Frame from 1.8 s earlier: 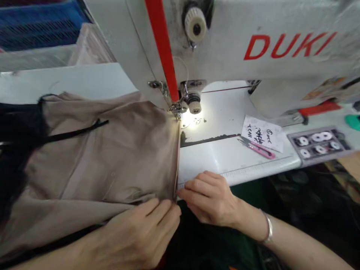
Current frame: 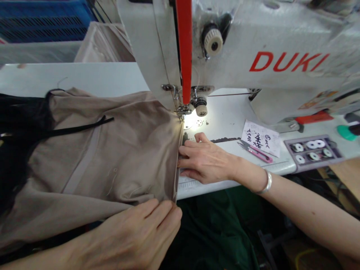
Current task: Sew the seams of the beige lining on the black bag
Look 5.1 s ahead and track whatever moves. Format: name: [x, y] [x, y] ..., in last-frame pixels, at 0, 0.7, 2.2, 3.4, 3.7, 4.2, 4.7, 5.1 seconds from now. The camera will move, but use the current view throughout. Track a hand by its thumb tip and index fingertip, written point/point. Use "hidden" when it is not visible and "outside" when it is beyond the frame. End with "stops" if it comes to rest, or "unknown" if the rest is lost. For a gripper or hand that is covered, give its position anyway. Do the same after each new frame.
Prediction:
black bag with beige lining: [93, 159] [93, 159] [97, 148] [102, 139] [102, 137] [103, 134] stops
left hand: [172, 226]/[176, 219] [173, 223]/[178, 216] [180, 153]/[182, 144] [180, 149]/[187, 133] [180, 148]/[187, 132] [180, 145]/[185, 132] [179, 140]/[181, 131] [173, 144]/[183, 136]
right hand: [180, 175]/[180, 169] [180, 203]/[184, 201] [183, 205]/[178, 202] [182, 192]/[180, 199] [182, 188]/[181, 195] [185, 181]/[182, 187] [185, 177]/[178, 180] [184, 183]/[177, 182]

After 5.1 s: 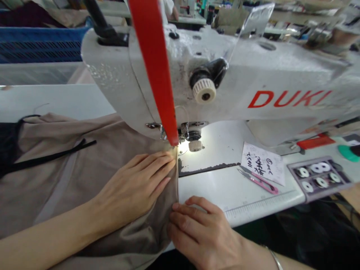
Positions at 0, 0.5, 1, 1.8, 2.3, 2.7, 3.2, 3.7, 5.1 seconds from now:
black bag with beige lining: [76, 175] [81, 171] [82, 168] [83, 165] [70, 182] [69, 183] [76, 158] [81, 153] [80, 166]
left hand: [165, 175]/[177, 163] [168, 177]/[180, 162] [170, 173]/[178, 159] [170, 161]/[176, 155] [157, 206]/[176, 183] [167, 191]/[181, 171] [179, 162]/[179, 171] [181, 162]/[181, 170] [164, 174]/[177, 161]
right hand: [176, 237]/[168, 230] [173, 229]/[171, 229] [179, 223]/[171, 220] [180, 201]/[172, 205] [179, 211]/[173, 207] [180, 209]/[176, 207] [180, 210]/[175, 207] [180, 210]/[176, 208] [182, 202]/[175, 206]

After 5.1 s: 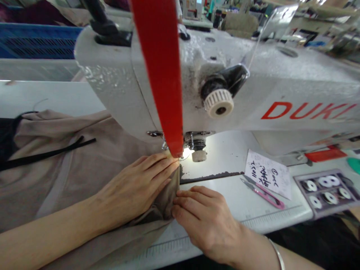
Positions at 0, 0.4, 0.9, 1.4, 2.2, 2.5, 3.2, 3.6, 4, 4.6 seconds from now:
black bag with beige lining: [76, 171] [78, 169] [88, 166] [92, 163] [78, 170] [76, 168] [67, 176] [65, 180] [72, 174] [75, 168]
left hand: [164, 181]/[178, 166] [165, 172]/[177, 163] [162, 170]/[174, 159] [160, 180]/[171, 178] [166, 184]/[180, 170] [169, 177]/[179, 168] [166, 194]/[175, 179] [169, 196]/[180, 172] [171, 194]/[179, 171] [178, 195]/[176, 170]
right hand: [182, 213]/[174, 217] [182, 200]/[175, 204] [177, 196]/[175, 200] [177, 209]/[179, 211] [179, 205]/[173, 203] [179, 198]/[172, 198] [178, 199]/[171, 192] [179, 198]/[175, 198] [179, 197]/[175, 197] [177, 190]/[175, 188]

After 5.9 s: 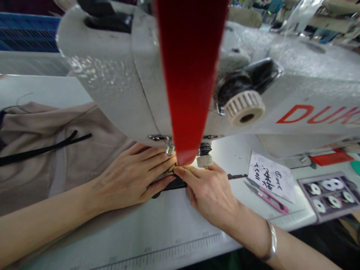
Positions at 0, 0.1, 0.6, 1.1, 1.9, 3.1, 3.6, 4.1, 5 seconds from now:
black bag with beige lining: [70, 161] [71, 160] [74, 159] [72, 158] [50, 159] hidden hidden hidden hidden
pink thread snips: [268, 197] [268, 197] [268, 197] [268, 197] [265, 190] [251, 212] outside outside [186, 253]
left hand: [170, 177]/[175, 162] [169, 175]/[173, 163] [166, 173]/[174, 166] [167, 168]/[175, 162] [171, 161]/[178, 154] unknown
right hand: [189, 178]/[175, 172] [188, 178]/[176, 173] [192, 173]/[180, 175] [193, 171]/[178, 166] [262, 190]/[259, 174] [260, 240]/[251, 229] unknown

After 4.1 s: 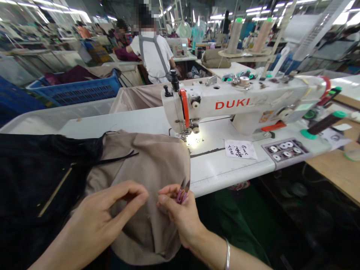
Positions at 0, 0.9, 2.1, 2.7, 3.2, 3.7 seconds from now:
black bag with beige lining: [93, 180] [81, 188] [54, 201] [45, 215] outside outside
pink thread snips: [183, 193] [193, 171] [160, 172] [185, 162] [168, 140] hidden
left hand: [154, 188]/[151, 185] [154, 180]/[156, 170] [154, 189]/[156, 185] [142, 169]/[132, 170] outside outside
right hand: [160, 195]/[164, 193] [190, 176]/[188, 171] [167, 175]/[170, 176] [171, 169]/[179, 168] [146, 141]/[149, 135] [112, 200]/[104, 203]

